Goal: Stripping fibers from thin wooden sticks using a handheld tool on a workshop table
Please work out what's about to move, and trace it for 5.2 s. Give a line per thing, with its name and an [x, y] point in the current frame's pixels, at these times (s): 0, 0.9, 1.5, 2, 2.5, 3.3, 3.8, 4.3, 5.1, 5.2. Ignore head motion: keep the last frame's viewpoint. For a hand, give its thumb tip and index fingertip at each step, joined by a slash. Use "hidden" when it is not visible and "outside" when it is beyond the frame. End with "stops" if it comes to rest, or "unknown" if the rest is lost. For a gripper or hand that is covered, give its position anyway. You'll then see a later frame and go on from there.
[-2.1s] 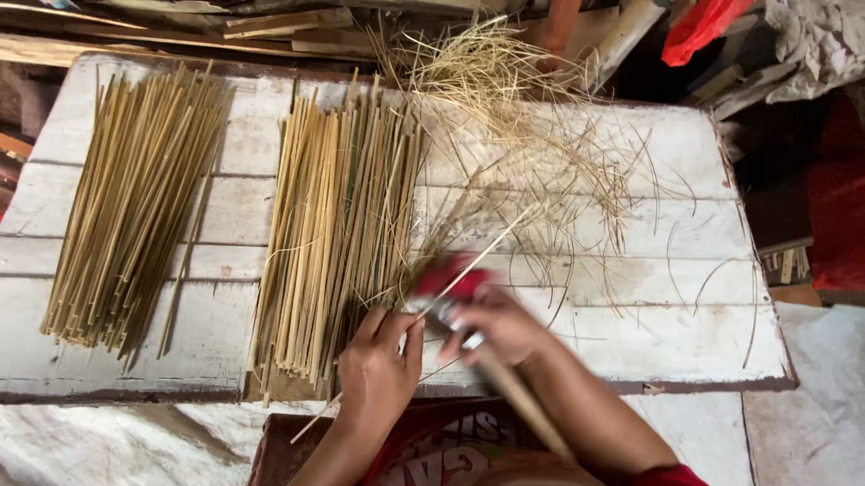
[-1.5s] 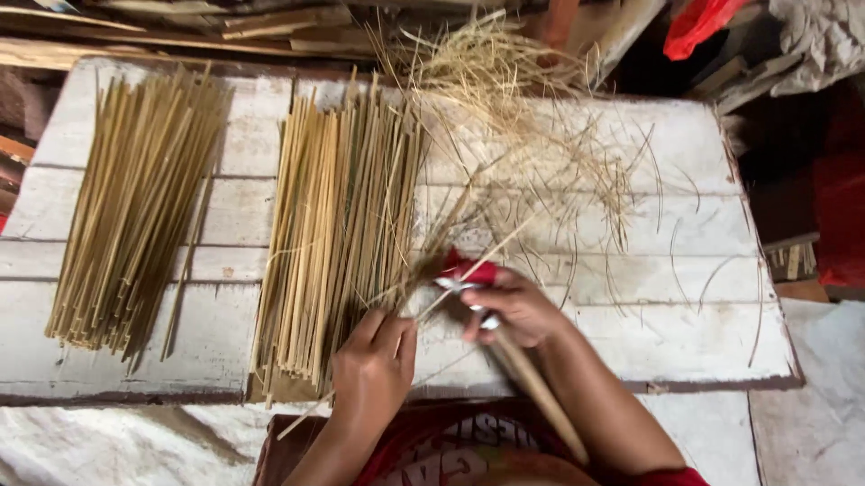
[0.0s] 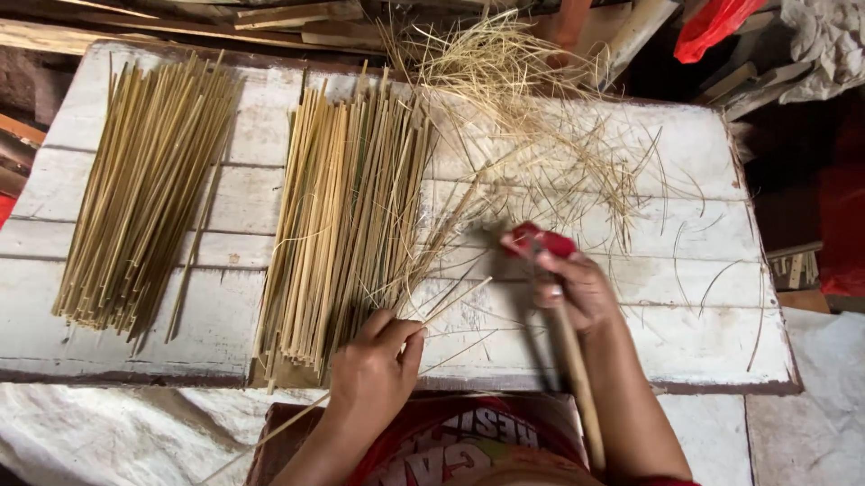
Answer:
knife with long wooden handle: [569, 348] [551, 355] [550, 358] [505, 384] [525, 376] [573, 342] [589, 336] [517, 317] [363, 231] [357, 237]
thin bamboo stick: [354, 375] [446, 279] [483, 268] [492, 253] [474, 263] [446, 302] [380, 354] [403, 275] [181, 198] [173, 195]
left hand: [422, 333]/[417, 329] [433, 302]/[445, 299] [408, 350]/[420, 355] [416, 341]/[432, 351] [418, 335]/[425, 324] [414, 344]/[421, 338] [405, 341]/[412, 334] [376, 320]/[381, 301] [189, 269]/[189, 271] [178, 248]/[177, 257]
right hand: [542, 264]/[523, 239] [521, 246]/[503, 248] [493, 272]/[472, 254] [449, 327]/[424, 309] [467, 295]/[472, 267] [531, 236]/[513, 212] [560, 233]/[548, 207] [469, 220]/[459, 210] [256, 138]/[260, 124] [245, 147]/[248, 136]

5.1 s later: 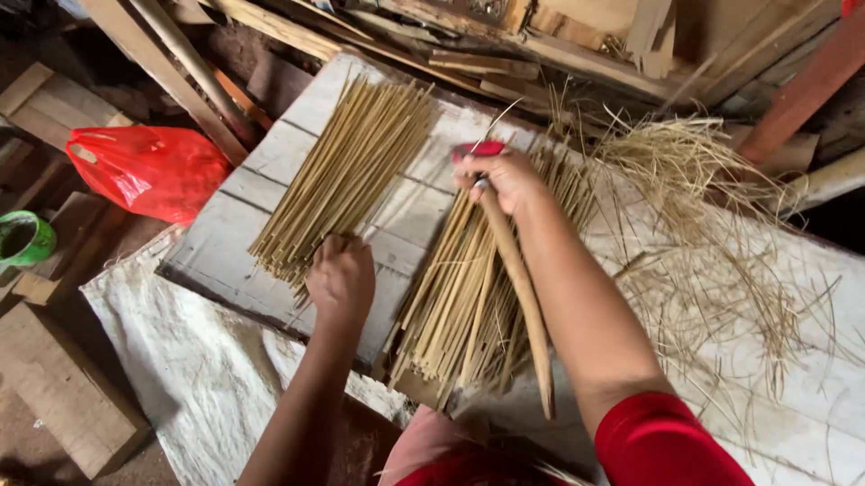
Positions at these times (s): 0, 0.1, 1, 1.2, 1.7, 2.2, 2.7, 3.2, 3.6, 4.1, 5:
knife with long wooden handle: [518, 277] [509, 279] [664, 470] [670, 481] outside outside outside outside outside outside outside
thin bamboo stick: hidden hidden [506, 228] [542, 204] [634, 357] [650, 398] [765, 401] [698, 384] [672, 367] [640, 370] [638, 382]
thin bamboo stick: hidden hidden hidden hidden [601, 228] [576, 216] [541, 232] [566, 272] stops
left hand: [360, 255]/[359, 256] [361, 235]/[358, 242] [484, 289]/[478, 298] [489, 300]/[487, 289] [559, 397]/[560, 390] [628, 325]/[677, 304] [543, 307]/[547, 305] [626, 417]/[623, 363] [586, 410]/[592, 394] [559, 419]/[562, 416] [551, 430]/[560, 426]
right hand: [460, 167]/[467, 157] [446, 172]/[452, 163] [638, 373]/[613, 347] [652, 376]/[627, 363] [684, 388]/[653, 345] [679, 411]/[678, 385] [856, 447]/[843, 397] [746, 405]/[740, 383] [646, 402]/[633, 382] [771, 395]/[753, 334] [777, 355]/[744, 314]

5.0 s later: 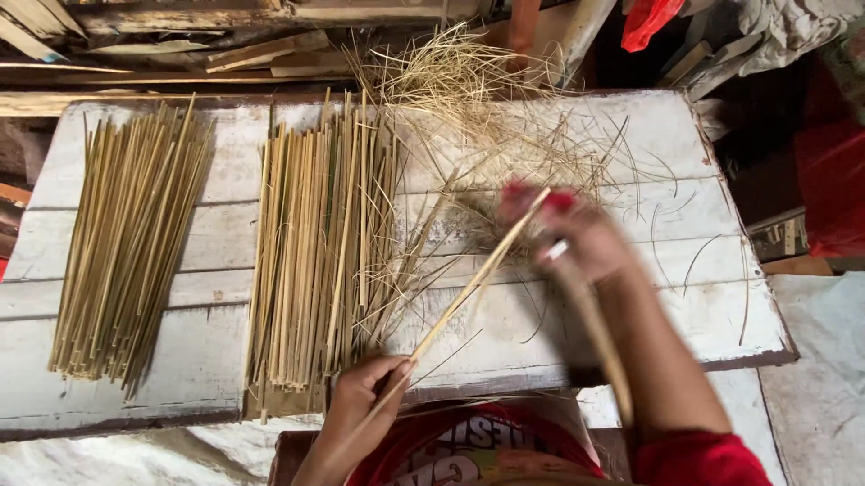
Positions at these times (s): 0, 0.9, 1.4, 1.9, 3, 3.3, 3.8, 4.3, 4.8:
knife with long wooden handle: [592, 321] [595, 311] [590, 330] [573, 332] [547, 307] [501, 380] [517, 369] [513, 381] [511, 380]
thin bamboo stick: [466, 292] [468, 293] [472, 294] [471, 281] [445, 269] [447, 255] [454, 262] [452, 283] [401, 345]
left hand: [408, 374]/[417, 366] [411, 372]/[414, 360] [416, 376]/[427, 370] [414, 365]/[420, 351] [400, 355]/[406, 345] [403, 335]/[403, 321] [411, 339]/[411, 326] [415, 346]/[410, 331] [415, 340]/[422, 315]
right hand: [536, 215]/[509, 192] [541, 211]/[520, 191] [531, 236]/[510, 209] [506, 245]/[494, 239] [469, 221]/[448, 198] [424, 321]/[412, 273] [457, 297]/[457, 292] [446, 314]/[428, 268] [449, 309]/[435, 282]

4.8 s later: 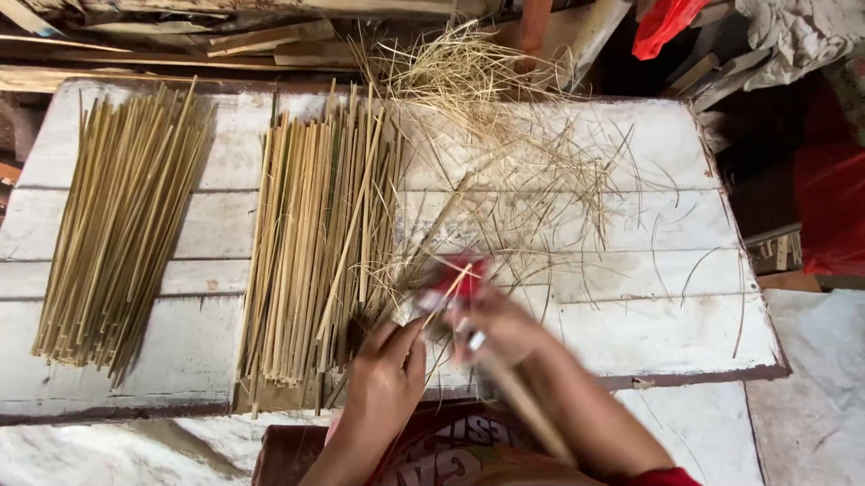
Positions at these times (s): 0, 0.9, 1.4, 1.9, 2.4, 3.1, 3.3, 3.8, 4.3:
knife with long wooden handle: [512, 386] [576, 353] [561, 369] [552, 360] [498, 396] [584, 329] [527, 391] [510, 398] [525, 375]
thin bamboo stick: [403, 346] [427, 294] [298, 216] [410, 306] [433, 305] [447, 314] [448, 305] [449, 307] [440, 314]
left hand: [417, 341]/[425, 316] [432, 315]/[445, 314] [314, 230]/[330, 224] [367, 339]/[372, 328] [411, 336]/[411, 319] [412, 369]/[419, 360] [413, 361]/[423, 356] [416, 361]/[424, 363] [409, 374]/[415, 346]
right hand: [452, 311]/[438, 283] [544, 236]/[527, 228] [532, 284]/[517, 254] [517, 267]/[501, 258] [432, 326]/[415, 308] [530, 224]/[509, 193] [463, 328]/[452, 261] [451, 341]/[425, 317] [443, 290]/[426, 274]

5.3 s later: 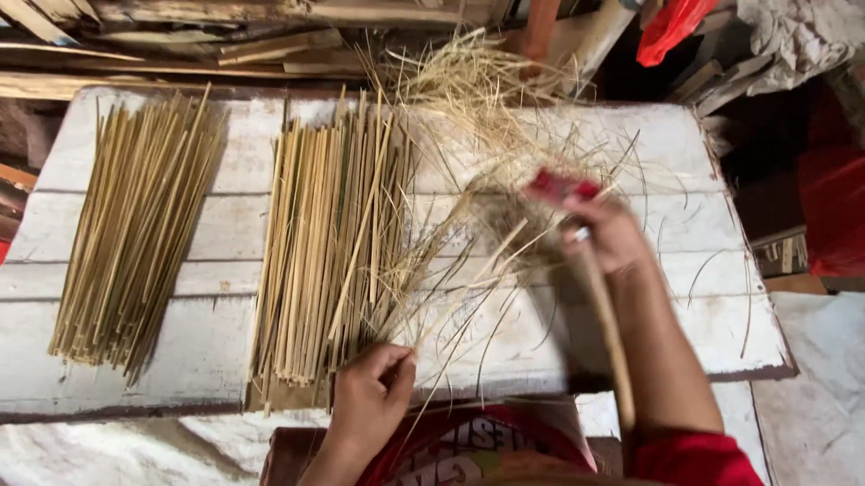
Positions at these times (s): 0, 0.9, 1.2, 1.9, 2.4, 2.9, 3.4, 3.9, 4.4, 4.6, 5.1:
knife with long wooden handle: [604, 311] [555, 353] [549, 374] [561, 340] [558, 348] [550, 355] [514, 377] [567, 353] [512, 377] [568, 341] [521, 292]
thin bamboo stick: [446, 308] [448, 299] [439, 313] [432, 312] [430, 316] [395, 367] [391, 352] [447, 308] [442, 297] [451, 294] [239, 198]
left hand: [409, 361]/[413, 358] [416, 340]/[416, 340] [415, 335]/[411, 341] [417, 336]/[412, 341] [406, 337]/[405, 344] [424, 338]/[427, 329] [426, 321]/[426, 310] [411, 344]/[410, 333] [405, 339]/[409, 330] [375, 369]/[376, 367] [205, 345]/[205, 342]
right hand: [564, 197]/[548, 184] [488, 271]/[480, 273] [494, 284]/[503, 279] [502, 254]/[496, 247] [501, 274]/[480, 256] [500, 269]/[481, 249] [456, 315]/[437, 289] [522, 253]/[500, 231] [446, 314]/[427, 293] [515, 253]/[493, 224] [454, 191]/[438, 181]

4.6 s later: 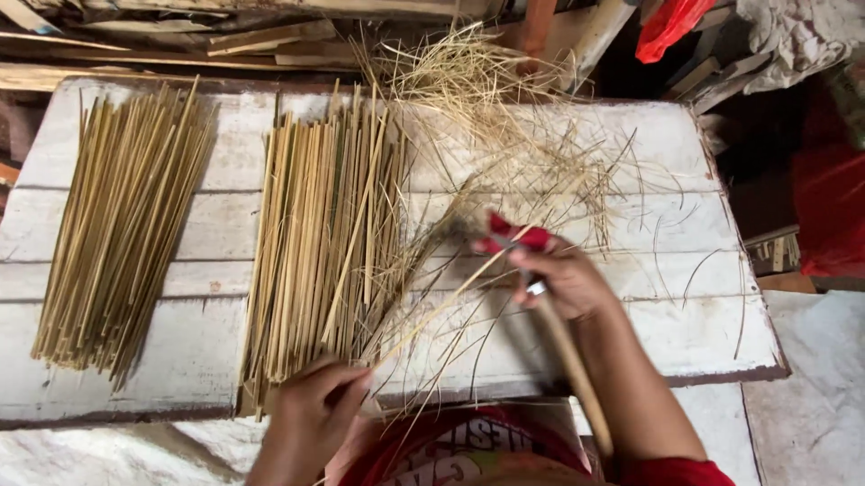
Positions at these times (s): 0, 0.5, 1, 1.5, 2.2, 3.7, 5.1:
knife with long wooden handle: [565, 348] [517, 300] [392, 315] [552, 323] [640, 377] [586, 371] [675, 369]
thin bamboo stick: [446, 300] [227, 203] [175, 242] [184, 236] stops
thin bamboo stick: [355, 223] [355, 223] [355, 223] [355, 223] [355, 223] [340, 140] [552, 265]
loose bunch of bamboo shavings: [414, 259] [414, 259] [414, 259] [414, 259] [466, 192] [480, 174] [499, 121]
left hand: [369, 379]/[370, 377] [192, 357]/[193, 353] [135, 340]/[134, 351] [446, 387]/[424, 340] [480, 163]/[484, 120] [276, 115]/[299, 105] [504, 145]/[479, 180]
right hand: [511, 260]/[487, 228] [448, 197]/[431, 187] [266, 244]/[253, 232] [506, 228]/[494, 196] [623, 289]/[608, 268] [561, 271]/[535, 263] [703, 272]/[687, 257]

